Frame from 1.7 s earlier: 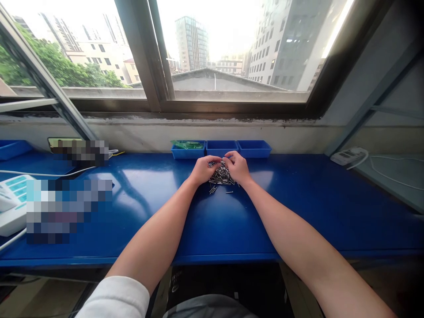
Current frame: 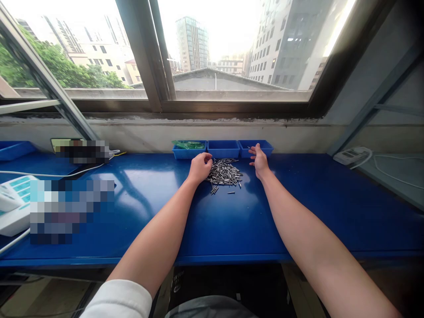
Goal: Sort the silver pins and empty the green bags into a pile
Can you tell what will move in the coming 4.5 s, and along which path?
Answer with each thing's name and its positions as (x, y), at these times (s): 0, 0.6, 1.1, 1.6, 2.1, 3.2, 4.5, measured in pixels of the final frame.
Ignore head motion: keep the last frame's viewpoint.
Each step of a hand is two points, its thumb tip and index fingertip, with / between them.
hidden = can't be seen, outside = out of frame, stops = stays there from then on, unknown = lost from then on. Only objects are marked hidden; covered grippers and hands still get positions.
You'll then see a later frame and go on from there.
left hand: (211, 160)/(213, 157) (216, 164)/(215, 161) (218, 165)/(218, 163) (221, 163)/(224, 164) (220, 163)/(222, 164) (221, 168)/(217, 163) (226, 167)/(226, 166)
right hand: (257, 143)/(250, 147) (230, 164)/(231, 166) (234, 159)/(233, 165) (228, 155)/(229, 168) (228, 156)/(226, 161) (231, 165)/(232, 165) (227, 156)/(232, 169)

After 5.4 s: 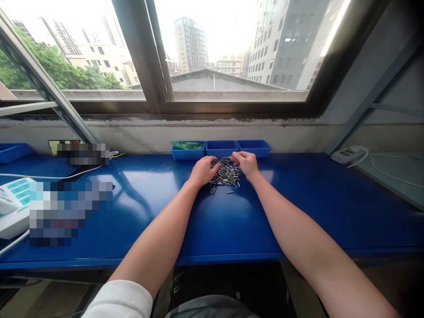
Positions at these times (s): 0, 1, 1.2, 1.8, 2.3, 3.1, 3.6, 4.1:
silver pin: hidden hidden hidden hidden (224, 160) (223, 159) (237, 147) hidden
right hand: (233, 153)/(231, 156) (227, 166)/(230, 164) (226, 168)/(228, 170) (228, 162)/(226, 164) (227, 156)/(228, 158) (228, 159)/(226, 159) (240, 152)/(240, 148) (241, 155)/(250, 144)

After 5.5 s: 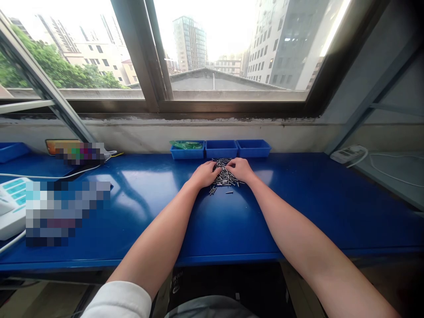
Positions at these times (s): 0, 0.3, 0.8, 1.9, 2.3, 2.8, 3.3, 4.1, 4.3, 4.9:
silver pin: hidden hidden (223, 159) (243, 147) hidden hidden hidden hidden hidden hidden
silver pin: hidden hidden hidden hidden hidden hidden hidden (221, 160) (221, 160) (238, 146)
right hand: (226, 167)/(226, 168) (227, 164)/(226, 166) (229, 156)/(229, 161) (238, 156)/(244, 146) (237, 159)/(240, 149) (224, 168)/(224, 170) (226, 165)/(225, 168) (224, 160)/(223, 162) (224, 161)/(223, 161) (238, 157)/(238, 145)

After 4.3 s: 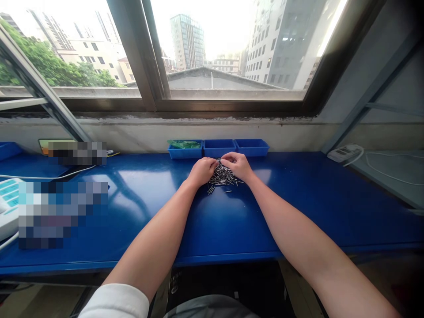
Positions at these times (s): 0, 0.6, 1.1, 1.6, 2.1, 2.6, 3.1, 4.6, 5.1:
silver pin: (219, 160) (236, 146) hidden hidden hidden hidden hidden hidden hidden
left hand: (218, 163)/(218, 169) (216, 163)/(216, 159) (216, 165)/(215, 161) (218, 168)/(216, 166) (218, 168)/(218, 167) (218, 168)/(218, 167) (219, 165)/(218, 158) (216, 164)/(215, 160) (218, 168)/(216, 167)
right hand: (222, 161)/(222, 161) (236, 156)/(236, 145) (237, 160)/(243, 146) (229, 163)/(232, 158) (225, 165)/(227, 168) (226, 164)/(227, 169) (229, 155)/(229, 162) (234, 161)/(244, 145) (229, 165)/(232, 164)

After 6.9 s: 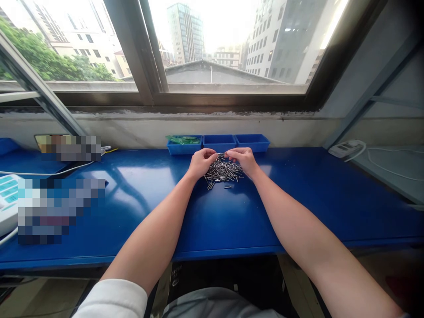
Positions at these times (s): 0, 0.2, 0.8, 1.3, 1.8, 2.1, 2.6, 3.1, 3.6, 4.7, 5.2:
silver pin: (221, 154) (235, 142) hidden hidden hidden hidden hidden hidden hidden hidden hidden
silver pin: hidden hidden hidden hidden hidden hidden (218, 155) (226, 146) (231, 141) hidden hidden
left hand: (218, 155)/(216, 154) (212, 153)/(210, 152) (212, 157)/(213, 156) (215, 162)/(213, 159) (214, 163)/(215, 164) (213, 158)/(215, 160) (215, 156)/(217, 157) (212, 152)/(213, 150) (211, 155)/(212, 153) (210, 158)/(212, 157) (211, 159)/(213, 158)
right hand: (228, 152)/(225, 154) (238, 147)/(237, 144) (242, 152)/(249, 138) (238, 154)/(239, 147) (224, 164)/(227, 161) (225, 161)/(226, 158) (222, 161)/(220, 156) (229, 154)/(228, 148) (226, 157)/(229, 144) (241, 161)/(235, 159) (234, 159)/(231, 161)

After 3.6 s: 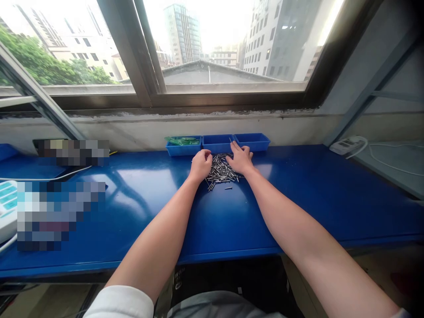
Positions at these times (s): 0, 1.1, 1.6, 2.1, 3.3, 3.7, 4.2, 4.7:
silver pin: hidden hidden (232, 158) (229, 142) hidden hidden hidden hidden
left hand: (211, 155)/(212, 153) (210, 158)/(212, 157) (211, 159)/(213, 158) (210, 159)/(213, 158) (224, 167)/(214, 156) (215, 159)/(205, 157) (222, 159)/(220, 153) (217, 159)/(220, 159)
right hand: (227, 157)/(229, 143) (242, 161)/(235, 158) (234, 159)/(232, 161) (234, 141)/(232, 146) (242, 157)/(250, 160) (242, 151)/(244, 153) (224, 156)/(230, 163) (225, 157)/(225, 157)

